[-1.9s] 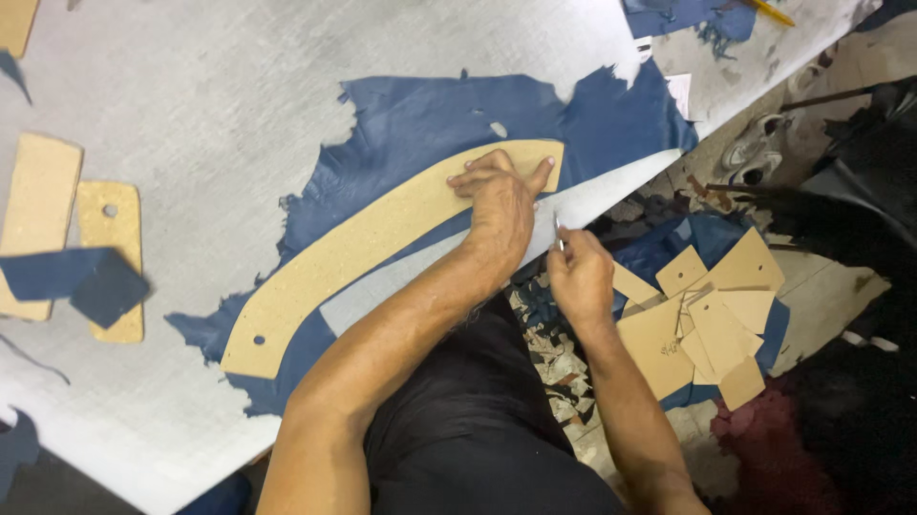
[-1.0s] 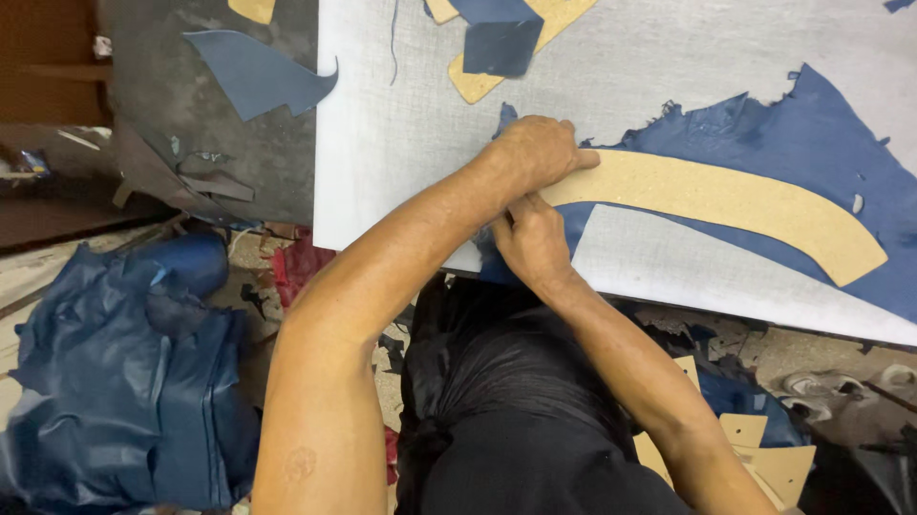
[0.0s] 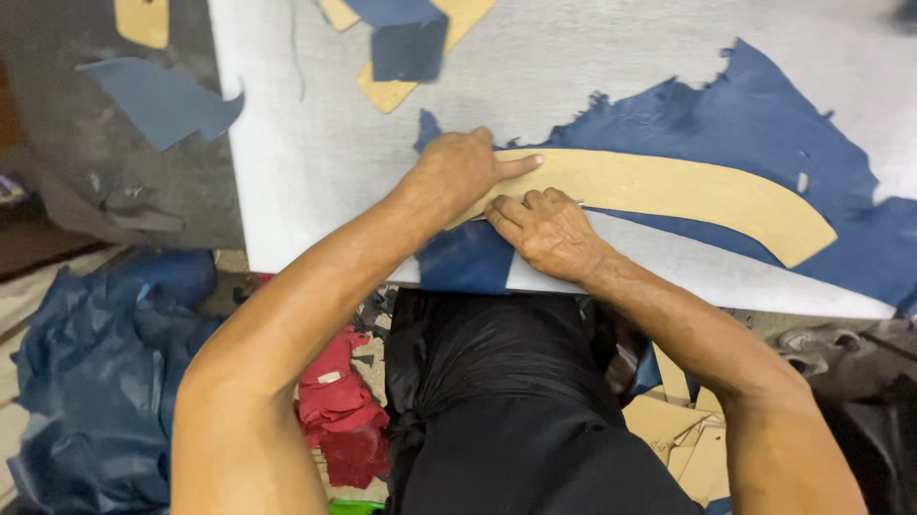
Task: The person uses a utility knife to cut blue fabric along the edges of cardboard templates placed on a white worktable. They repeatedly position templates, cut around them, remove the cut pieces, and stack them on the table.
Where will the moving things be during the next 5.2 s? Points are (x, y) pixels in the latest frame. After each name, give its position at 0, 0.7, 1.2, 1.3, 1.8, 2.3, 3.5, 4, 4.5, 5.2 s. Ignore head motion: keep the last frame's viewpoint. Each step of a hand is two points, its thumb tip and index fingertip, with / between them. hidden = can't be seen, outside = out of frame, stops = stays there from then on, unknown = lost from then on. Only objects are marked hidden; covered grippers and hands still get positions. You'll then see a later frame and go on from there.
metal utility knife: (573, 203) (735, 239) (847, 292) (812, 314) (845, 259) (730, 252) (704, 247) (836, 303) (714, 274) (818, 235)
long curved cardboard template: (652, 185) (661, 179) (722, 187) (798, 207) outside stops
ragged blue leather sheet with a hole: (752, 126) (752, 126) (752, 126) (752, 126) (752, 126) (752, 126) (714, 149) (765, 132) (642, 121) (637, 200)
curved blue leather strip: hidden hidden hidden (794, 244) (794, 244) (645, 199) outside stops
blue leather offcut with thin tail: hidden hidden hidden hidden hidden (549, 249) (503, 280) (456, 136) stops
left hand: (468, 188)/(543, 160) (661, 200)/(711, 190) (679, 174)/(747, 178) (732, 203)/(815, 185) (687, 87)/(708, 69) (548, 249)/(540, 235) (463, 224)/(455, 231) (639, 105)/(607, 77) (534, 112)/(516, 119) (657, 270)/(662, 208)
right hand: (520, 232)/(501, 212) (677, 236)/(663, 212) (844, 317)/(852, 300) (805, 297)/(824, 288) (830, 245)/(831, 247) (709, 245)/(720, 214) (696, 251)/(709, 235) (848, 304)/(861, 286) (740, 271)/(739, 245) (799, 239)/(811, 246)

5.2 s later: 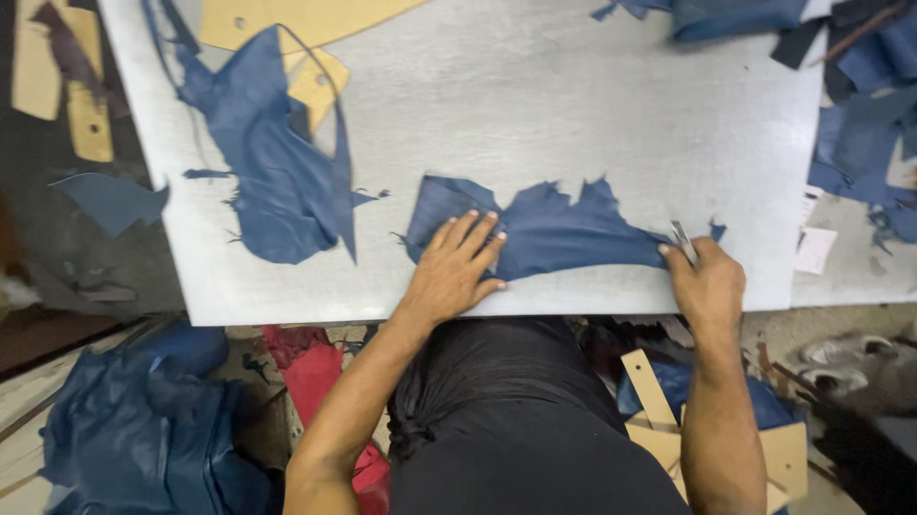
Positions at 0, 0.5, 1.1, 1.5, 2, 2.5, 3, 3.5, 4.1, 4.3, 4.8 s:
metal utility knife: (685, 243) (616, 267) (593, 318) (599, 332) (629, 306) (617, 253) (521, 200) (620, 205) (591, 297) (562, 284) (507, 249)
ragged blue leather sheet with a hole: (494, 229) (482, 215) stops
blue leather offcut with thin tail: (272, 164) (290, 150) (312, 146) stops
small rounded cardboard template: outside outside outside outside (539, 224) (537, 221) (525, 227) (546, 223) (564, 227) (554, 238) (569, 237)
left hand: (510, 287)/(503, 232) (265, 130)/(223, 122) outside (279, 19)/outside (521, 260)/(526, 221) (572, 306)/(550, 233) (568, 305)/(550, 235) (556, 248)/(567, 214) (556, 219)/(569, 205) (567, 209)/(575, 210) (566, 211)/(576, 213)
right hand: (665, 249)/(685, 255) (600, 262)/(614, 269) (578, 317)/(593, 319) (591, 329)/(605, 330) (620, 298)/(630, 295) (626, 261)/(622, 239) (538, 220)/(521, 197) (630, 222)/(628, 204) (589, 293)/(595, 279) (556, 295)/(563, 280) (506, 254)/(513, 247)

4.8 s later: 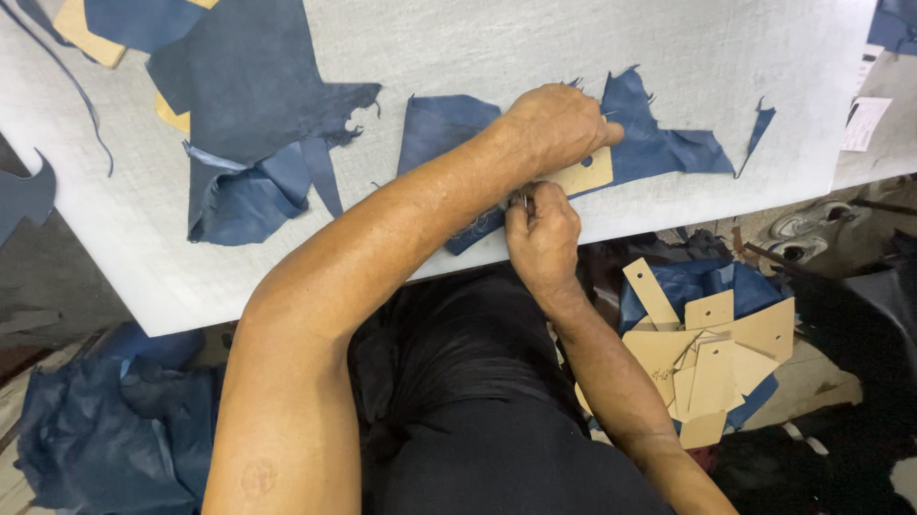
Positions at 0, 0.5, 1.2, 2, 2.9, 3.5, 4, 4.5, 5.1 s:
metal utility knife: (520, 200) (572, 212) (670, 167) (550, 199) (627, 89) (592, 48) outside (659, 128) (625, 174)
ragged blue leather sheet with a hole: (451, 129) (451, 129) (451, 129) (492, 143) (404, 137) (484, 111) (488, 115) (521, 102) (521, 102)
small rounded cardboard template: (577, 170) (584, 161) (572, 154) outside outside outside outside (598, 99) (497, 124)
left hand: (576, 142)/(587, 141) (565, 157)/(583, 137) (543, 157)/(579, 128) (497, 146)/(475, 110) (302, 206)/(255, 172) (370, 191)/(340, 183) (360, 206)/(338, 179) (526, 320)/(550, 276) (544, 208)/(508, 131)
right hand: (519, 206)/(526, 197) (593, 227)/(579, 211) (678, 185)/(653, 158) (574, 202)/(580, 199) (635, 107)/(652, 110) (589, 67)/(618, 34) outside (606, 126)/(607, 123) (597, 179)/(605, 158)

